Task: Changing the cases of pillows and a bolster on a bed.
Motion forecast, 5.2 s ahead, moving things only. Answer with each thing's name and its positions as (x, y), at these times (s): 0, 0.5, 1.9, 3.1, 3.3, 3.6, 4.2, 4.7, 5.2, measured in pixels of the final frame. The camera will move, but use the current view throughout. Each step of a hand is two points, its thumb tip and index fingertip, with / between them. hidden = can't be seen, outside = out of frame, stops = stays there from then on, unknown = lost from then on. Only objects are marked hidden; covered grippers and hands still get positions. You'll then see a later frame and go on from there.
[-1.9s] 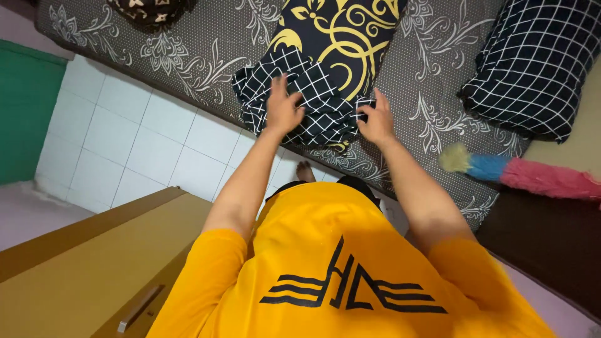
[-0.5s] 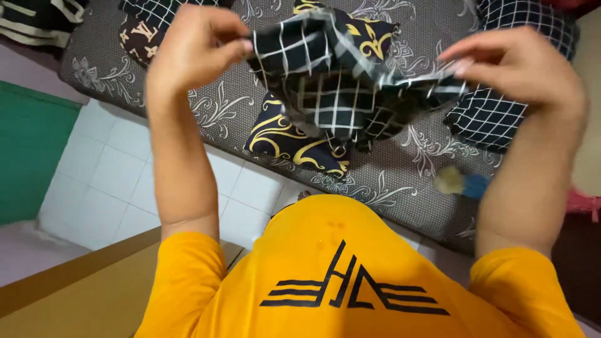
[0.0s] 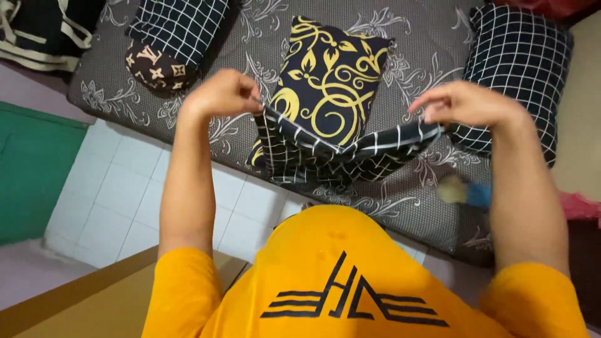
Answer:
black checkered pillowcase: (333, 158) (326, 49) (317, 120) (320, 110) (326, 123) (332, 126) (320, 124) (304, 113) (304, 95)
right hand: (426, 115)/(411, 107) outside/(508, 6) (368, 105)/(371, 95) (335, 73)/(334, 59) (307, 77)/(306, 57) (307, 64)/(309, 64) (305, 84)/(304, 73) (331, 80)/(337, 77) (383, 73)/(391, 73)

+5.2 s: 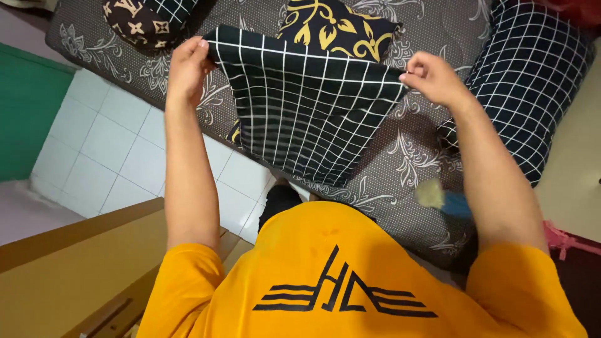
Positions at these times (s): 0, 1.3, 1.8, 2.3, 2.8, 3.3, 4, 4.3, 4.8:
black checkered pillowcase: (305, 103) (263, 93) (284, 78) (285, 30) (304, 88) (305, 101) (303, 83) (303, 83) (304, 88)
left hand: (207, 42)/(217, 46) (168, 20)/(168, 1) (150, 18)/(155, 9) (143, 20)/(147, 27) (237, 137)/(242, 130) (252, 145)/(254, 143) (272, 144)/(271, 129) (269, 141)/(270, 137) (273, 125)/(272, 121)
right hand: (397, 87)/(406, 87) (323, 118)/(320, 93) (384, 30)/(387, 18) (426, 21)/(426, 8) (365, 144)/(368, 137) (353, 155)/(351, 151) (305, 145)/(304, 129) (312, 141)/(310, 137) (311, 147)/(321, 147)

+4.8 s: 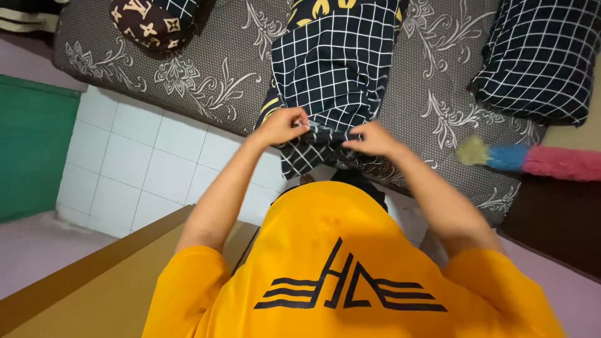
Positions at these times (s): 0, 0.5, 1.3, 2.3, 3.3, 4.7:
black checkered pillowcase: (332, 84) (341, 87) (347, 87) (344, 47) (355, 38) (337, 73)
left hand: (306, 128)/(303, 125) (286, 134)/(278, 123) (283, 98)/(270, 70) (268, 73)/(288, 78) (247, 3)/outside (260, 119)/(258, 114)
right hand: (346, 146)/(355, 144) (400, 127)/(407, 119) (412, 99)/(436, 62) (411, 87)/(400, 90) (461, 37)/(470, 19) (429, 7)/outside

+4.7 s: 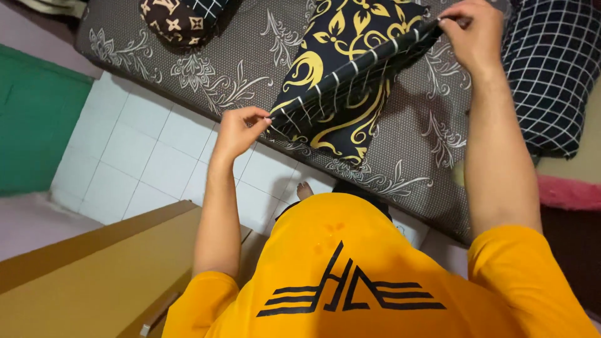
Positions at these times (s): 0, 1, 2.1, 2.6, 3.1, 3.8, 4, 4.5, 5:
black checkered pillowcase: (347, 83) hidden (316, 80) (321, 67) (325, 70) outside (333, 1) (320, 40) (324, 61)
left hand: (267, 120)/(267, 115) (257, 129)/(251, 121) (302, 31)/(300, 19) outside (282, 103)/(281, 101) outside outside (264, 83)/(266, 85) (268, 110)/(262, 110)

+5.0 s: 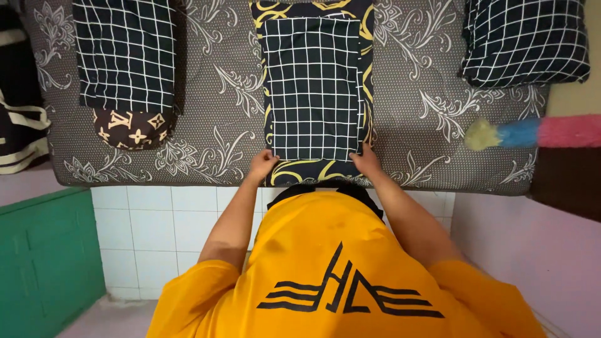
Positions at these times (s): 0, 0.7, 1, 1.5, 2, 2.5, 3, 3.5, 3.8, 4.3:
black checkered pillowcase: (314, 89) (324, 89) (331, 89) (331, 117) (322, 118) (288, 99) (253, 53) (246, 46) (241, 15) (241, 15)
black and gold pillow: (316, 96) (320, 113) (329, 135) (345, 181) (332, 179) (279, 138) (235, 80) (237, 63) (236, 33) (236, 33)
left hand: (279, 157)/(273, 159) (293, 151)/(285, 140) (294, 151)/(291, 141) (296, 169)/(290, 157) (283, 177)/(275, 162) (239, 151)/(231, 137) (183, 104)/(174, 90) (206, 130)/(183, 111) (196, 119)/(177, 101) (207, 119)/(192, 93)
right hand: (351, 153)/(355, 143) (354, 152)/(361, 140) (366, 153)/(372, 136) (377, 170)/(381, 151) (372, 178)/(376, 158) (331, 155)/(337, 134) (287, 109)/(298, 91) (274, 125)/(288, 110) (266, 112)/(277, 96) (274, 109)/(286, 87)

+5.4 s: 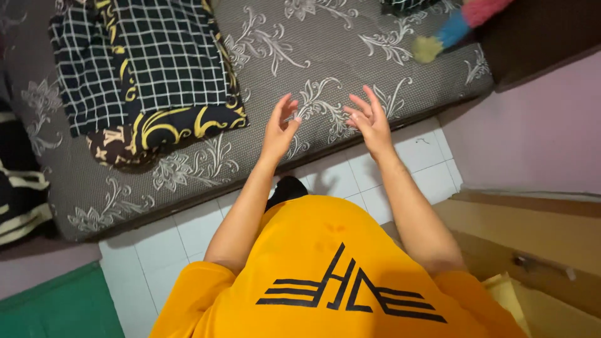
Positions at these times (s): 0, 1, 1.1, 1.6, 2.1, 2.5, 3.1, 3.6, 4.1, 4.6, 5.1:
pillow in black checkered case: (408, 6) (408, 6) (408, 6) (408, 6) (408, 6) outside outside (329, 34) (334, 52) (330, 54) (327, 54)
left hand: (299, 119)/(289, 95) (333, 37)/(329, 13) (330, 34)/(325, 11) (325, 24)/(317, 12) (335, 5)/outside (327, 18)/(309, 13) (321, 12)/(310, 13) (284, 79)/(300, 75) (315, 102)/(298, 100) (313, 98)/(297, 89) (340, 78)/(326, 83)
right hand: (355, 114)/(366, 86) (389, 51)/(404, 28) (390, 44)/(404, 20) (398, 13)/outside outside outside outside (387, 43)/(383, 38) (363, 61)/(349, 59) (334, 58)/(327, 57) (322, 23)/(313, 22)

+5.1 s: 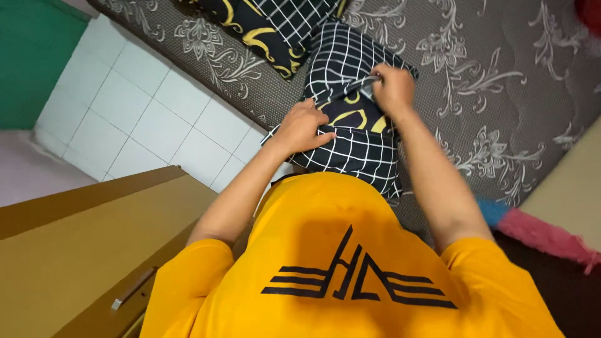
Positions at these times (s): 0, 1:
pillow in black checkered case: (349, 108) (339, 98)
left hand: (332, 138)/(320, 128) (315, 122)/(320, 115)
right hand: (376, 81)/(372, 72) (333, 127)/(325, 112)

